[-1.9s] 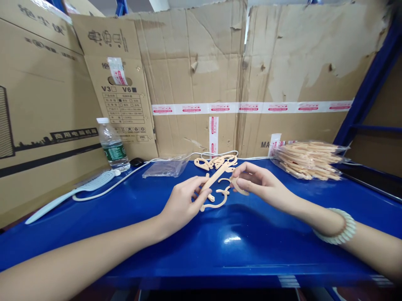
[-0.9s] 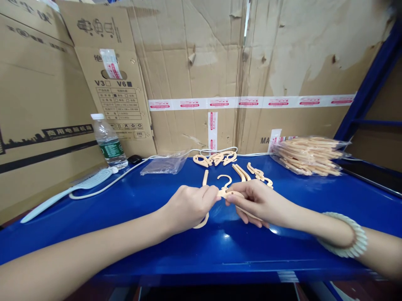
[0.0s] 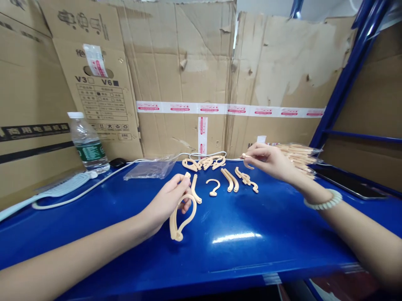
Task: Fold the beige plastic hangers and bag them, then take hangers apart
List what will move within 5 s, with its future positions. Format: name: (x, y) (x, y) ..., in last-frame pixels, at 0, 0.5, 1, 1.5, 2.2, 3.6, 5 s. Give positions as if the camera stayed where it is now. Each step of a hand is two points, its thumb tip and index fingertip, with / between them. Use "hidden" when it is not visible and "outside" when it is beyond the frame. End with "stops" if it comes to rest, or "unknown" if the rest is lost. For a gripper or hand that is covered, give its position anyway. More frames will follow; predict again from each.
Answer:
beige folding hanger body: (174, 214) (185, 212) (193, 208) (201, 213) (175, 205) (188, 199) (192, 189)
beige hanger end clip: (246, 161) (246, 177) (242, 178) (242, 178) (242, 178) (242, 178) (248, 178)
beige hanger hook: (192, 211) (204, 207) (205, 191) (220, 215) (221, 218) (213, 185) (212, 185)
left hand: (194, 176)/(189, 188) (190, 177)/(189, 184) (194, 179)/(188, 186) (207, 219)/(210, 217) (210, 225)/(201, 228) (199, 207)/(201, 195) (199, 201)/(199, 196)
right hand: (243, 160)/(245, 165) (253, 172)/(241, 177) (215, 229)/(210, 218) (215, 225)/(218, 221) (212, 232)/(213, 226) (216, 195)/(211, 192) (253, 189)/(241, 181)

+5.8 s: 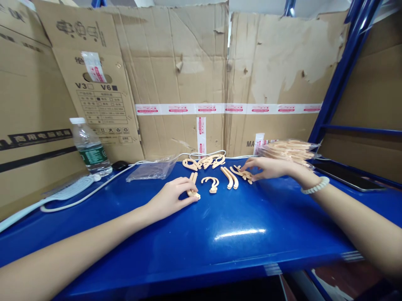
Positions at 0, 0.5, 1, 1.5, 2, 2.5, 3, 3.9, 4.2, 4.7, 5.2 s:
beige folding hanger: (216, 161) (216, 161) (216, 161) (216, 161) (216, 161) (214, 162) (211, 159) (209, 191) (204, 199) (192, 187) (192, 205)
beige hanger end clip: hidden hidden hidden hidden hidden hidden hidden hidden hidden (240, 149) (227, 165)
left hand: (199, 197)/(199, 194) (197, 195)/(197, 192) (197, 196)/(198, 193) (197, 197)/(199, 193) (195, 195)/(200, 193) (195, 196)/(200, 195) (194, 196)/(200, 195) (207, 199)/(206, 184) (203, 190)/(201, 193) (180, 169)/(182, 178) (202, 186)/(211, 203)
right hand: (251, 181)/(240, 174) (251, 184)/(242, 178) (220, 199)/(210, 195) (220, 191)/(212, 187) (232, 156)/(224, 152) (221, 167)/(209, 158) (218, 164)/(210, 158) (207, 180)/(211, 179) (219, 178)/(225, 182) (230, 161)/(236, 163) (216, 186)/(218, 183)

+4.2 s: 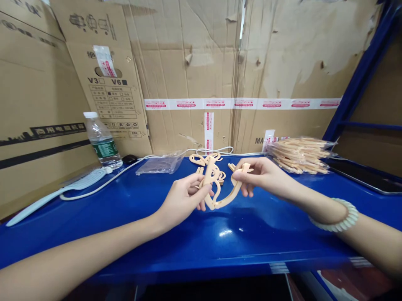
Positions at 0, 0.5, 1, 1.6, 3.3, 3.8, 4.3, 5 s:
beige folding hanger: (217, 194) (204, 183) (205, 200) (197, 223) (205, 203) (203, 204) (204, 202) (201, 195)
beige hanger end clip: hidden (255, 144) (242, 160) (240, 198) (259, 162) (254, 167) stops
left hand: (214, 185)/(212, 188) (191, 164)/(191, 172) (214, 181)/(221, 199) (217, 200)/(215, 213) (211, 177)/(214, 180) (205, 179)/(214, 176) (210, 183)/(216, 175) (203, 186)/(203, 177)
right hand: (231, 174)/(237, 178) (242, 157)/(247, 159) (228, 182)/(229, 178) (230, 196)/(221, 203) (252, 164)/(255, 170) unknown

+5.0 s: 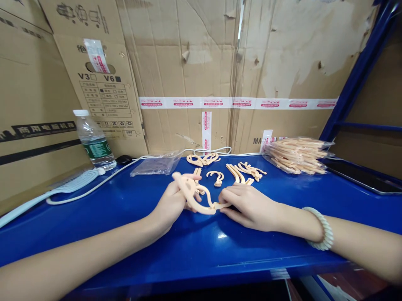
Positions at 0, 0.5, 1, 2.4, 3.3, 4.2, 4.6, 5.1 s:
beige folding hanger: (198, 199) (204, 194) (203, 194) (202, 197) (205, 184) (210, 181) (207, 179) (213, 200)
beige hanger arm: (229, 201) (241, 194) (244, 186) (231, 174) stops
beige hanger end clip: hidden hidden hidden hidden hidden hidden (233, 180) (232, 205)
left hand: (200, 189)/(200, 179) (205, 180)/(205, 191) (205, 177)/(203, 193) (206, 180)/(203, 194) (211, 190)/(213, 180) (207, 189)/(212, 183) (199, 183)/(205, 179) (212, 202)/(210, 200)
right hand: (223, 208)/(226, 210) (227, 205)/(231, 210) (233, 203)/(228, 206) (233, 183)/(230, 188) (231, 206)/(216, 202) (231, 198)/(218, 185) (230, 183)/(223, 182) (221, 202)/(223, 214)

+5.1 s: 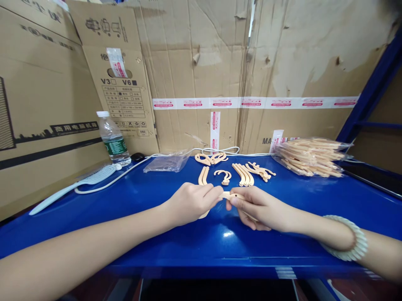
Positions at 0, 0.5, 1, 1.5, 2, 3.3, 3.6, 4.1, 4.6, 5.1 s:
beige folding hanger: (221, 196) (222, 196) (216, 193) (197, 195) (211, 193) (213, 197) (208, 195) (198, 179) (199, 179) (201, 174)
beige hanger end clip: (239, 201) (237, 198) (231, 198) (264, 153) (260, 167) stops
beige hanger hook: hidden hidden hidden (207, 199) (222, 188) (231, 210) (233, 213) (244, 193) (242, 178) (226, 176)
left hand: (220, 198)/(217, 196) (221, 198)/(213, 199) (221, 195)/(212, 197) (210, 171)/(214, 176) (208, 171)/(211, 174) (225, 210)/(222, 210) (219, 210)/(219, 217) (205, 194)/(214, 207) (197, 184)/(204, 190) (211, 198)/(215, 190)
right hand: (228, 198)/(230, 209) (229, 200)/(244, 212) (232, 202)/(242, 213) (260, 149)/(261, 161) (269, 164)/(254, 166) (231, 217)/(231, 212) (229, 225)/(231, 217) (232, 199)/(235, 199) (235, 181)/(234, 181) (225, 180)/(221, 179)

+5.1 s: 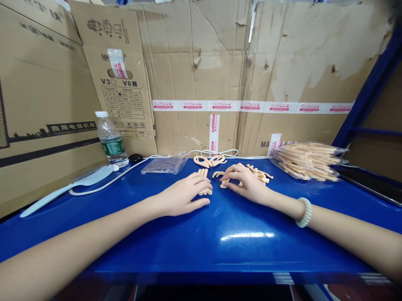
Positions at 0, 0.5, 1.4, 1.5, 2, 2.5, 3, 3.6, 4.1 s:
left hand: (209, 201)/(213, 193) (213, 217)/(217, 190) (213, 211)/(221, 191) (213, 210)/(221, 191) (210, 201)/(219, 200) (210, 200)/(214, 206) (208, 199)/(211, 205) (206, 199)/(208, 208) (209, 202)/(219, 199)
right hand: (224, 183)/(220, 182) (248, 179)/(245, 179) (264, 186)/(249, 175) (264, 185)/(250, 174) (259, 173)/(252, 170) (265, 159)/(263, 161) (264, 161)/(262, 164) (232, 160)/(225, 156) (212, 164)/(210, 161)

